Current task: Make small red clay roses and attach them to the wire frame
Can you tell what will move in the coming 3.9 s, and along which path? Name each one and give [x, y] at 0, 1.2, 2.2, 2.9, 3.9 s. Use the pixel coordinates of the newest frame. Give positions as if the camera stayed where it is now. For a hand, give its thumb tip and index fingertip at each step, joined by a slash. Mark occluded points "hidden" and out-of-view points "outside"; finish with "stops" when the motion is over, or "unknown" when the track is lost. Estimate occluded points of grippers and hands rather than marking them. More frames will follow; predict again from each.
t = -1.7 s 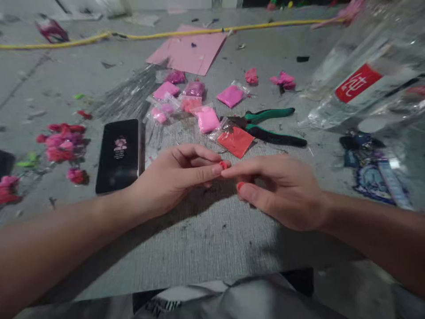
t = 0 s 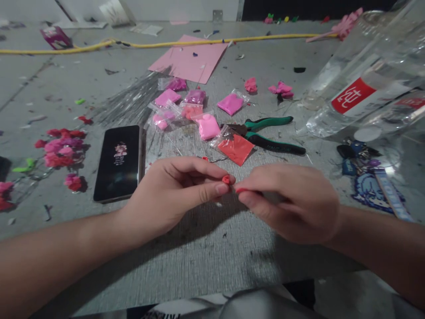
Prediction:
small red clay rose: [226, 180] [229, 180] [231, 184] [231, 185] [234, 190]
red clay petal: [240, 190] [233, 185] hidden hidden hidden
left hand: [231, 189]/[229, 179] [233, 187]/[233, 177] [235, 191]/[238, 183] [233, 191]/[240, 185] [234, 194]/[245, 189]

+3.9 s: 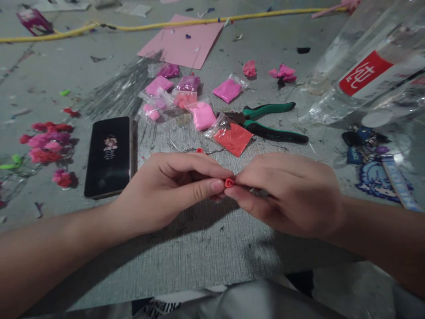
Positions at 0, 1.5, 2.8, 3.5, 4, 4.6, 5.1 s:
small red clay rose: [229, 183] [226, 187] [227, 184] [226, 183] [225, 183] [223, 189] [228, 198]
left hand: [229, 187]/[240, 180] [229, 195]/[230, 181] [222, 191]/[228, 185] [226, 196]/[228, 187] [228, 194]/[229, 186] [228, 199]/[228, 189] [218, 205]/[239, 208]
right hand: [229, 188]/[236, 190] [233, 189]/[224, 183] [234, 187]/[228, 187] [235, 188]/[227, 188] [235, 185]/[228, 187] [233, 189]/[232, 195] [244, 164]/[242, 172]

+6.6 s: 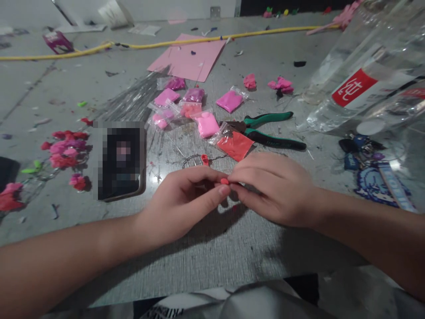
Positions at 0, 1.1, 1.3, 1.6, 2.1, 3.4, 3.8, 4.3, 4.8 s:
small red clay rose: [235, 208] [235, 208] [235, 208] hidden hidden [237, 205] [226, 175] [228, 184] [228, 186]
left hand: [231, 188]/[234, 192] [218, 181]/[223, 177] [224, 186]/[230, 187] [232, 187]/[227, 203] [223, 210]/[218, 214] [235, 211]/[240, 209] [224, 180]/[229, 178] [226, 190]/[231, 183] [226, 192]/[231, 187]
right hand: [233, 188]/[228, 187] [235, 169]/[231, 177] [228, 189]/[236, 191] [229, 202]/[217, 191] [230, 203]/[221, 206] [238, 162]/[236, 161] [239, 191]/[238, 198] [234, 192]/[236, 194] [232, 193]/[236, 194]

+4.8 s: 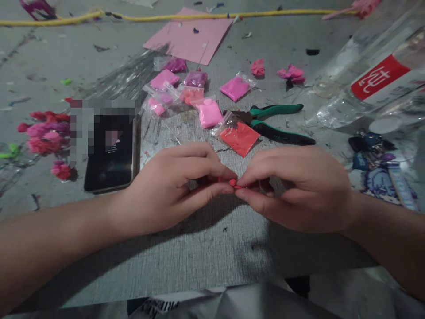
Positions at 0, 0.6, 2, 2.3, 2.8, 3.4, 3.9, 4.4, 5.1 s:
small red clay rose: [232, 183] [233, 184] [236, 200] [234, 181] [236, 178] [232, 177] [233, 179] [235, 178] [236, 185]
left hand: [230, 189]/[235, 184] [229, 189]/[236, 187] [235, 203]/[254, 203] [235, 184]/[245, 186] [240, 177]/[236, 201] [234, 170]/[227, 193] [233, 173]/[228, 194] [234, 174]/[225, 196] [241, 190]/[244, 192]
right hand: [237, 190]/[240, 192] [241, 188]/[244, 193] [234, 213]/[250, 205] [240, 186]/[250, 193] [241, 180]/[238, 186] [239, 178]/[232, 182] [238, 180]/[235, 185] [239, 180]/[239, 187] [245, 186]/[240, 192]

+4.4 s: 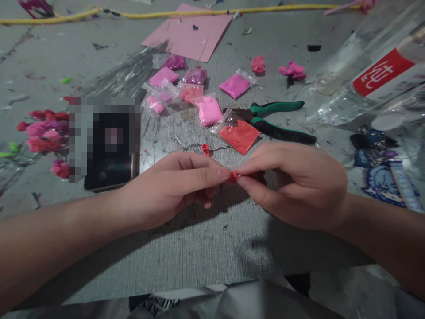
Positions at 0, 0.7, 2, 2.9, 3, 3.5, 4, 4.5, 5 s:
small red clay rose: [234, 175] [236, 183] [236, 182] [237, 189] hidden hidden hidden hidden hidden
red clay lump: hidden hidden hidden hidden [223, 174] [223, 174] [225, 177] [227, 181] [230, 185]
left hand: [234, 171]/[224, 194] [241, 188]/[244, 190] [242, 189]/[234, 194] [240, 198]/[242, 203] [239, 196]/[232, 206] [238, 223]/[235, 214] [216, 181]/[223, 168] [239, 188]/[243, 196] [235, 192]/[236, 193]
right hand: [239, 178]/[239, 184] [245, 183]/[240, 189] [244, 184]/[232, 192] [239, 190]/[236, 194] [237, 196]/[232, 197] [241, 198]/[230, 198] [252, 150]/[244, 140] [234, 194]/[228, 187] [237, 185]/[225, 181]

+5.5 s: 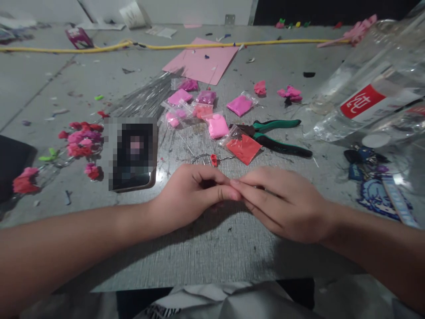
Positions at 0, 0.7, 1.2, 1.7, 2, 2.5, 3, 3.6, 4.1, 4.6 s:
red clay lump: [234, 190] [231, 191] [235, 202] hidden hidden hidden hidden [226, 180] [228, 182] [227, 187]
left hand: [244, 193]/[233, 200] [234, 191]/[227, 206] [234, 205]/[233, 211] [226, 184]/[230, 183] [225, 179]/[222, 183] [225, 173]/[215, 187] [226, 177]/[218, 185] [228, 180]/[230, 177] [231, 185]/[229, 183] [222, 193]/[226, 187]
right hand: [241, 189]/[241, 200] [241, 201]/[231, 200] [239, 205]/[240, 210] [237, 183]/[237, 185] [232, 192]/[241, 196] [230, 192]/[227, 189] [228, 183]/[231, 181] [240, 168]/[237, 170] [237, 187]/[229, 189] unknown

